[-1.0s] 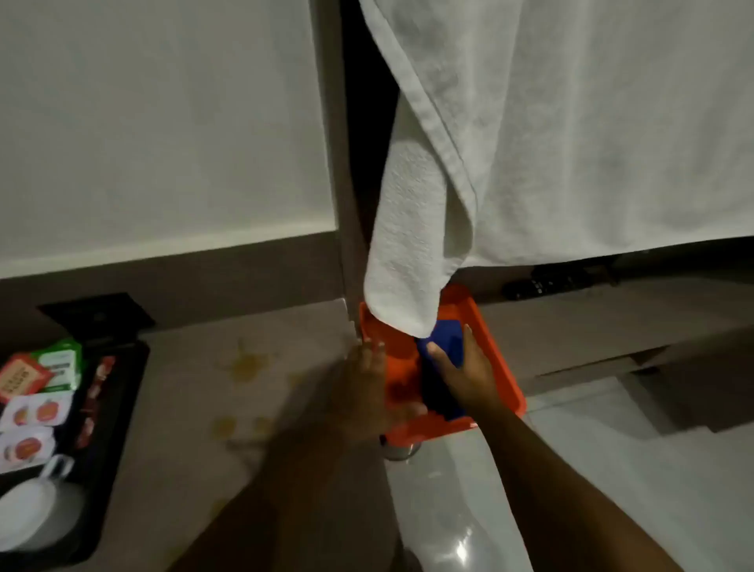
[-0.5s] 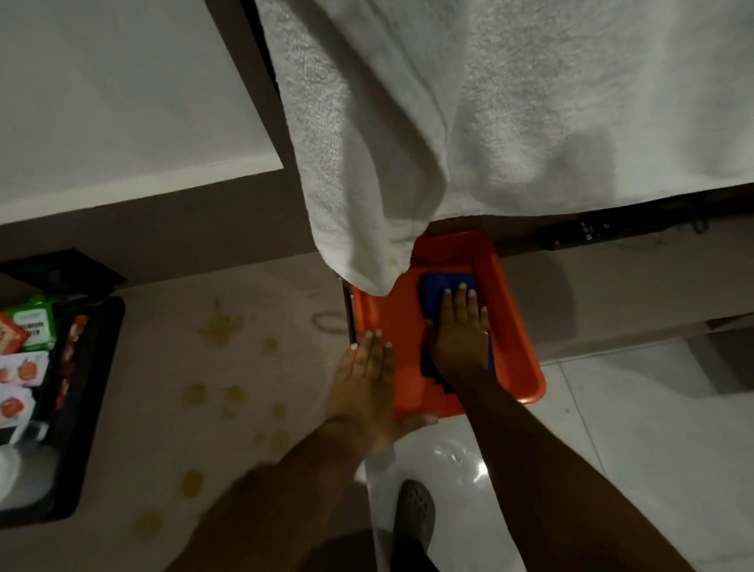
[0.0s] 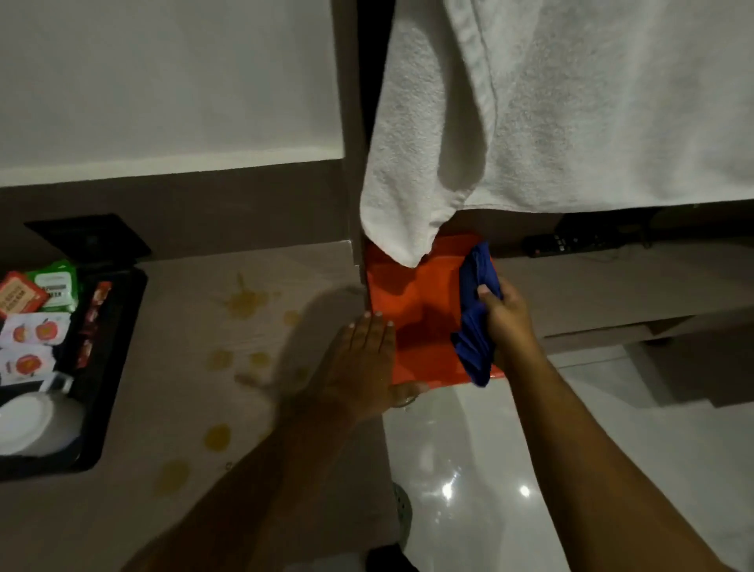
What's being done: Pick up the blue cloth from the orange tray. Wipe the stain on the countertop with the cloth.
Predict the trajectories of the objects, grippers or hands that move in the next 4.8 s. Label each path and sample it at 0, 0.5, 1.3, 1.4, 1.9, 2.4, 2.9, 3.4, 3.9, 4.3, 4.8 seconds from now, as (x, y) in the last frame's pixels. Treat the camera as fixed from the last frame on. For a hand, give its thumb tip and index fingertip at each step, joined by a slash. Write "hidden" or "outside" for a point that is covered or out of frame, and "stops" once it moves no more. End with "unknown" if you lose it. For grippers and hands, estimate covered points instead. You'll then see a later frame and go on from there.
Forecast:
blue cloth: (476, 314) (346, 425) (288, 411) (267, 457) (233, 481) (212, 489) (152, 473) (326, 428) (163, 526) (300, 369) (289, 341)
left hand: (423, 385)/(390, 318) (209, 502)/(177, 446) (33, 525)/outside (29, 518)/outside (28, 515)/outside (25, 516)/outside (30, 514)/outside (21, 517)/outside (35, 512)/outside (43, 504)/outside (41, 503)/outside
right hand: (480, 287)/(475, 273) (325, 412)/(343, 376) (267, 407)/(291, 370) (243, 455)/(252, 409) (213, 487)/(209, 440) (190, 500)/(185, 454) (116, 482)/(133, 428) (311, 429)/(337, 394) (133, 545)/(132, 487) (280, 364)/(312, 336) (269, 336)/(295, 307)

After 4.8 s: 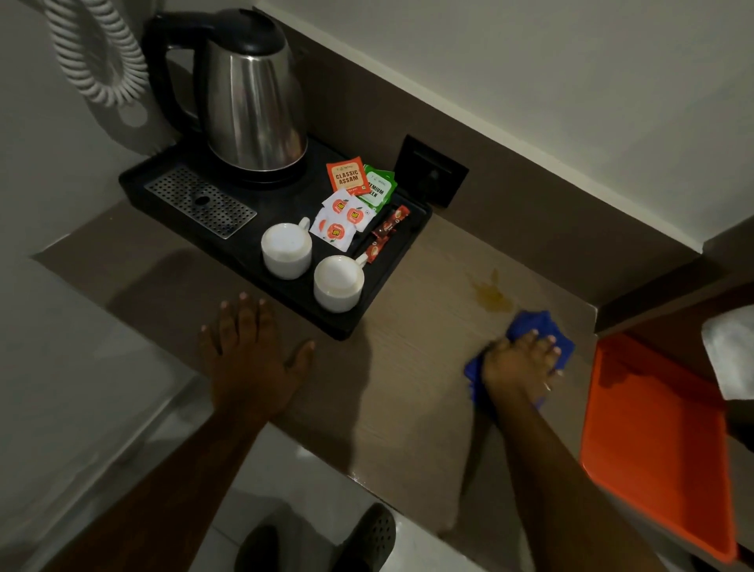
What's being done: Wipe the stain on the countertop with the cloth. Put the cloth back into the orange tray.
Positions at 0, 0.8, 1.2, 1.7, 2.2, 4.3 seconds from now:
blue cloth: (520, 359) (468, 335) (545, 312) (529, 322) (411, 315) (716, 475)
left hand: (308, 343)/(260, 305) (309, 342)/(262, 305) (309, 344)/(262, 308) (312, 341)/(260, 305) (310, 345)/(260, 308) (633, 482)/(622, 412)
right hand: (507, 342)/(538, 334) (456, 330)/(468, 304) (529, 295)/(561, 300) (521, 320)/(539, 300) (391, 308)/(411, 279) outside

